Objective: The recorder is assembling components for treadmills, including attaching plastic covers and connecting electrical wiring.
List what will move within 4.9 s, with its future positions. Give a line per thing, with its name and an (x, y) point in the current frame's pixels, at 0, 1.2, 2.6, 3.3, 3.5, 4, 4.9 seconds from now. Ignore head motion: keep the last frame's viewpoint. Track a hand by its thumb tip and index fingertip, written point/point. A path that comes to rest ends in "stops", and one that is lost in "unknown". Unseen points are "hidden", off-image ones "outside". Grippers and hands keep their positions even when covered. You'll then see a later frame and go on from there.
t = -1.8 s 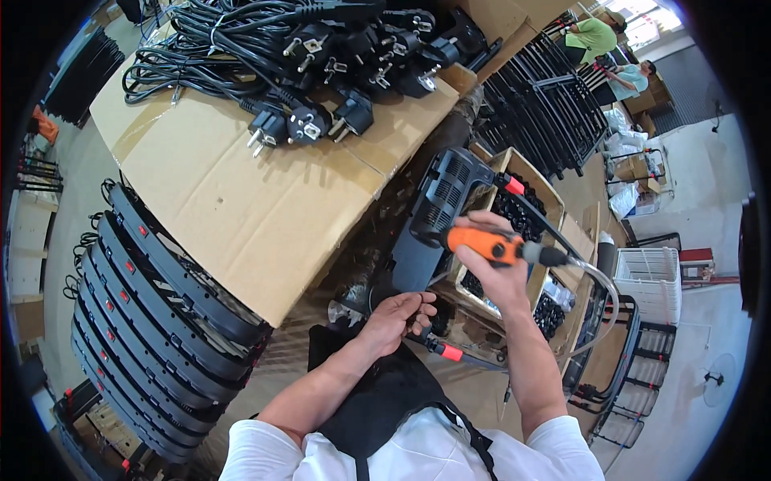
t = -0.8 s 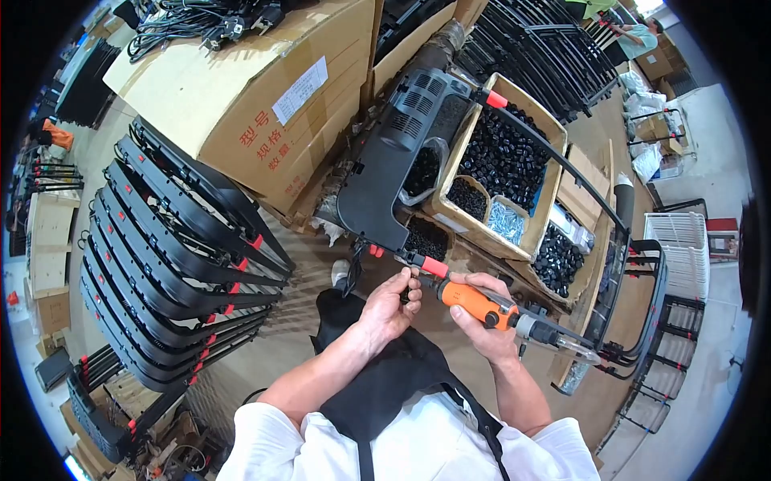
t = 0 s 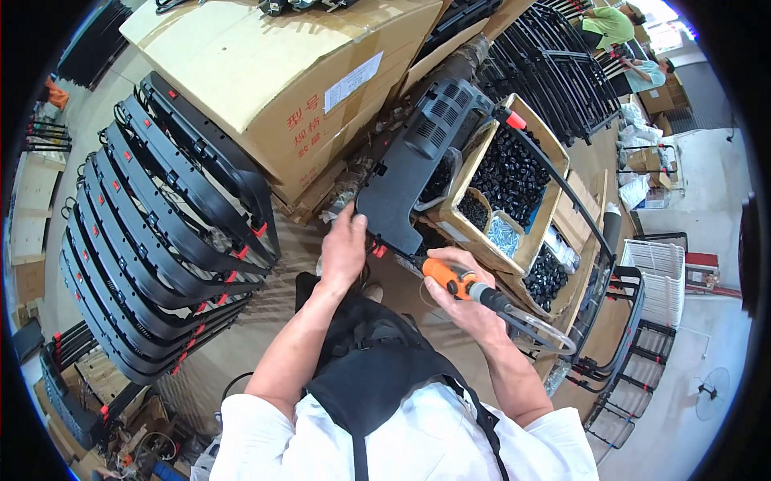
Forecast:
orange pneumatic screwdriver: (453, 279) (473, 277) (420, 253) (462, 244) (460, 234) (417, 189) (475, 179)
handful of small black screws: hidden (388, 269) hidden (382, 244) (383, 239) (382, 227) (381, 206)
left hand: (358, 218)/(350, 207) (385, 243)/(394, 252) (379, 258)/(392, 262) (378, 214)/(389, 225) (378, 210)/(391, 220) (383, 222)/(396, 228) (379, 179)/(392, 188)
right hand: (432, 282)/(440, 255) (441, 282)/(457, 248) (397, 255)/(401, 231) (430, 247)/(449, 211) (427, 238)/(447, 204) (390, 191)/(402, 164) (441, 186)/(456, 152)

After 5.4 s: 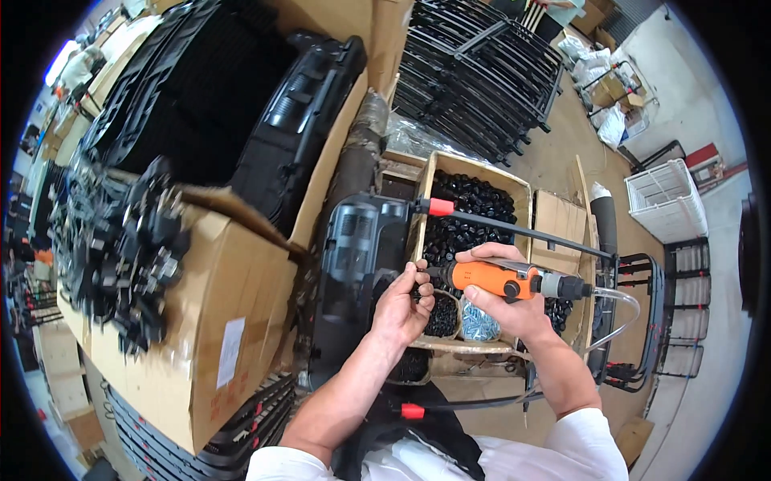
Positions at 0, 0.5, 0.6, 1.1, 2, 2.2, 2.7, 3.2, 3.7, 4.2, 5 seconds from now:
orange pneumatic screwdriver: (499, 279) (481, 183) (465, 172) (429, 175) (446, 173) (444, 169) (400, 162) (397, 163) (406, 176) (389, 184) (346, 195)
handful of small black screws: (416, 291) (436, 241) (435, 257) (417, 256) (401, 229) (400, 224) (405, 245) (390, 243) (375, 242) (367, 240) (410, 329)
left hand: (407, 263)/(421, 264) (420, 219)/(437, 221) (425, 233)/(439, 236) (406, 233)/(418, 231) (387, 209)/(397, 208) (382, 203)/(395, 200) (393, 223)/(409, 222) (388, 230)/(395, 225) (354, 224)/(366, 221) (342, 223)/(354, 220) (400, 312)/(415, 309)
right hand: (469, 293)/(476, 252) (458, 197)/(459, 167) (442, 186)/(442, 161) (415, 194)/(413, 177) (424, 193)/(423, 162) (421, 187)/(419, 156) (385, 180)/(382, 157) (382, 184)/(381, 166) (384, 197)/(381, 163) (368, 209)/(362, 174) (333, 218)/(331, 200)

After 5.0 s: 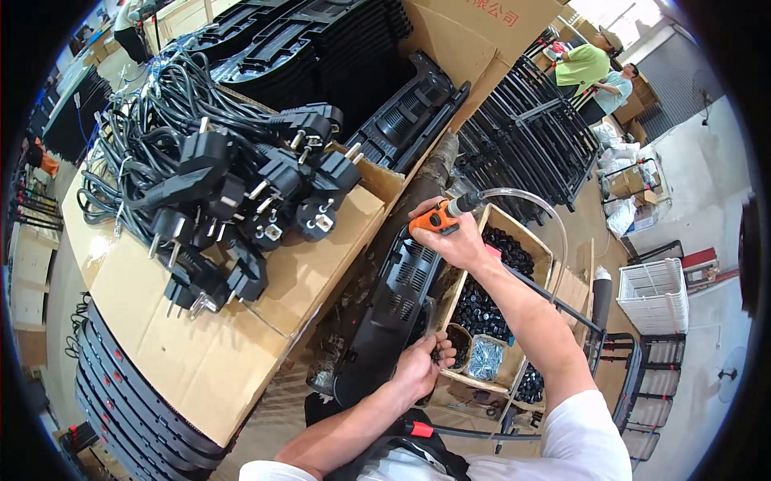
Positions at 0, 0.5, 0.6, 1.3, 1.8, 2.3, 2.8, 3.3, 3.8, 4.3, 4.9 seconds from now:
orange pneumatic screwdriver: (437, 219) (482, 234) (523, 275) (554, 374) (530, 334) (514, 308) stops
handful of small black screws: (436, 352) (408, 364) (410, 369) hidden hidden hidden hidden hidden hidden hidden hidden
small black plastic clips: hidden hidden hidden hidden hidden (471, 305) (480, 322) (463, 355) (451, 364) (382, 369) hidden
left hand: (431, 335)/(444, 336) (413, 347)/(425, 351) (420, 354)/(429, 358) (459, 336)/(454, 331) (458, 309)/(457, 305) (476, 306)/(472, 303) (487, 310)/(491, 314) (464, 349)/(469, 345) (441, 359)/(444, 357) (370, 370)/(379, 370) (343, 390)/(348, 376)
right hand: (418, 234)/(418, 217) (459, 247)/(467, 221) (498, 284)/(511, 255) (543, 370)/(553, 356) (520, 330)/(527, 320) (483, 335)/(480, 334) (471, 343)/(472, 341) (505, 353)/(498, 353) (463, 356)/(462, 353) (388, 377)/(387, 362) (363, 355)/(360, 335)

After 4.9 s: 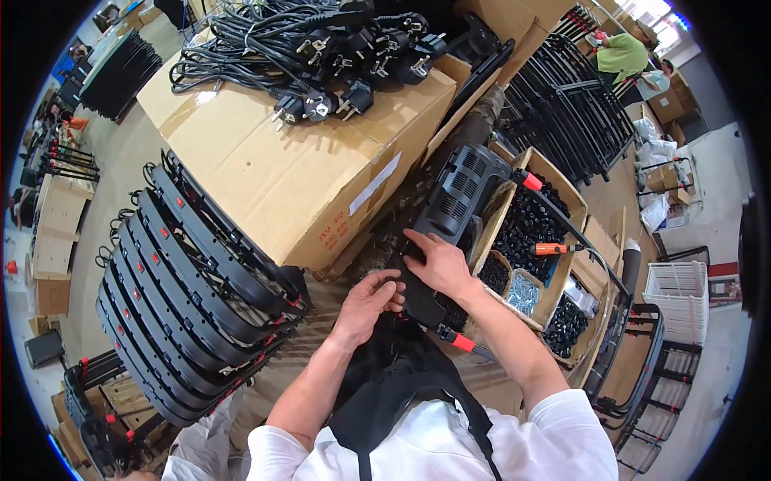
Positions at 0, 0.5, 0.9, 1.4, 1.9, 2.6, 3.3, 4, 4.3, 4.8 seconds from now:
orange pneumatic screwdriver: (551, 249) (551, 249) (551, 249) (551, 249) (551, 249) (551, 249) (551, 249) (555, 248) (545, 244) (574, 255)
left hand: (393, 285)/(398, 275) (437, 256)/(439, 254) (442, 239)/(450, 246) (442, 198)/(457, 210) (459, 237)/(466, 245) (478, 246)/(480, 249) (488, 251)/(487, 259) (492, 258)/(498, 263) (502, 264)/(505, 267) (496, 250)/(499, 250)
right hand: (415, 255)/(413, 235) (448, 235)/(441, 217) (452, 230)/(447, 221) (457, 185)/(457, 173) (452, 181)/(447, 157) (485, 285)/(478, 275) (480, 280)/(476, 279) (534, 252)/(536, 253) (528, 244)/(535, 244) (547, 253)/(555, 246)

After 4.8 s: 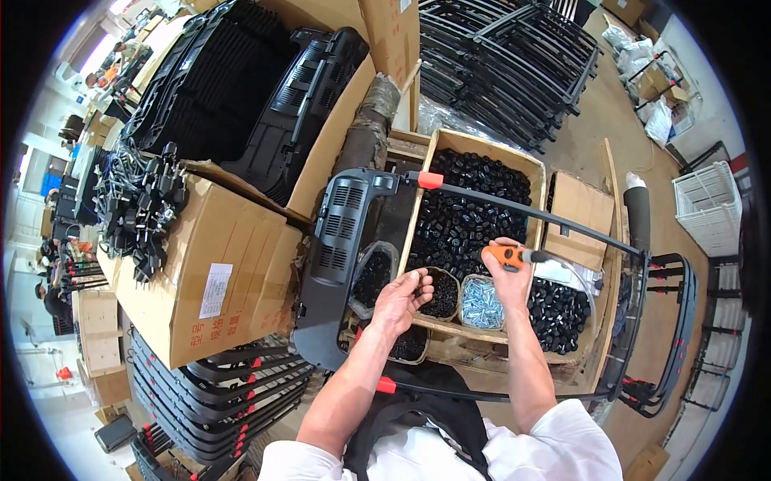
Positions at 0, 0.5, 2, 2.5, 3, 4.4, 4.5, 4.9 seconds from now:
orange pneumatic screwdriver: (508, 255) (417, 260) (299, 189) (285, 184) (283, 226) (277, 210) (279, 207) (283, 285)
handful of small black screws: (419, 289) (389, 263) hidden hidden (346, 251) hidden hidden (342, 299)
left hand: (415, 273)/(424, 270) (380, 241)/(393, 244) (352, 250)/(363, 251) (339, 245)/(351, 246) (331, 235)/(340, 232) (343, 281)/(360, 278) (342, 284)/(359, 281) (329, 279)/(341, 280)
right hand: (486, 255)/(497, 240) (423, 263)/(442, 230) (325, 198)/(334, 168) (314, 195)/(319, 175) (322, 234)/(334, 197) (312, 221)/(315, 202) (312, 218)/(315, 199) (327, 282)/(333, 241)

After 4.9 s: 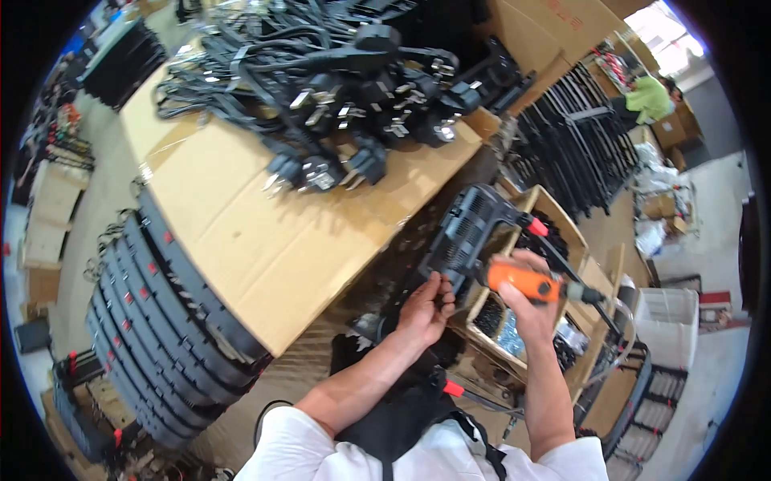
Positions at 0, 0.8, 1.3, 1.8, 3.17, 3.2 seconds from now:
orange pneumatic screwdriver: (525, 283) (501, 343) (472, 308) (451, 290) (455, 323) (453, 321)
handful of small black screws: (440, 298) (436, 349) hidden hidden (411, 323) (410, 323)
left hand: (433, 274)/(444, 280) (430, 330)/(446, 331) (423, 345)/(431, 348) (407, 333)/(419, 337) (404, 305)/(414, 300) (404, 305)/(414, 301)
right hand: (502, 285)/(516, 253) (477, 348)/(491, 316) (445, 311)/(462, 281) (426, 300)/(434, 281) (429, 326)/(443, 296) (427, 326)/(440, 295)

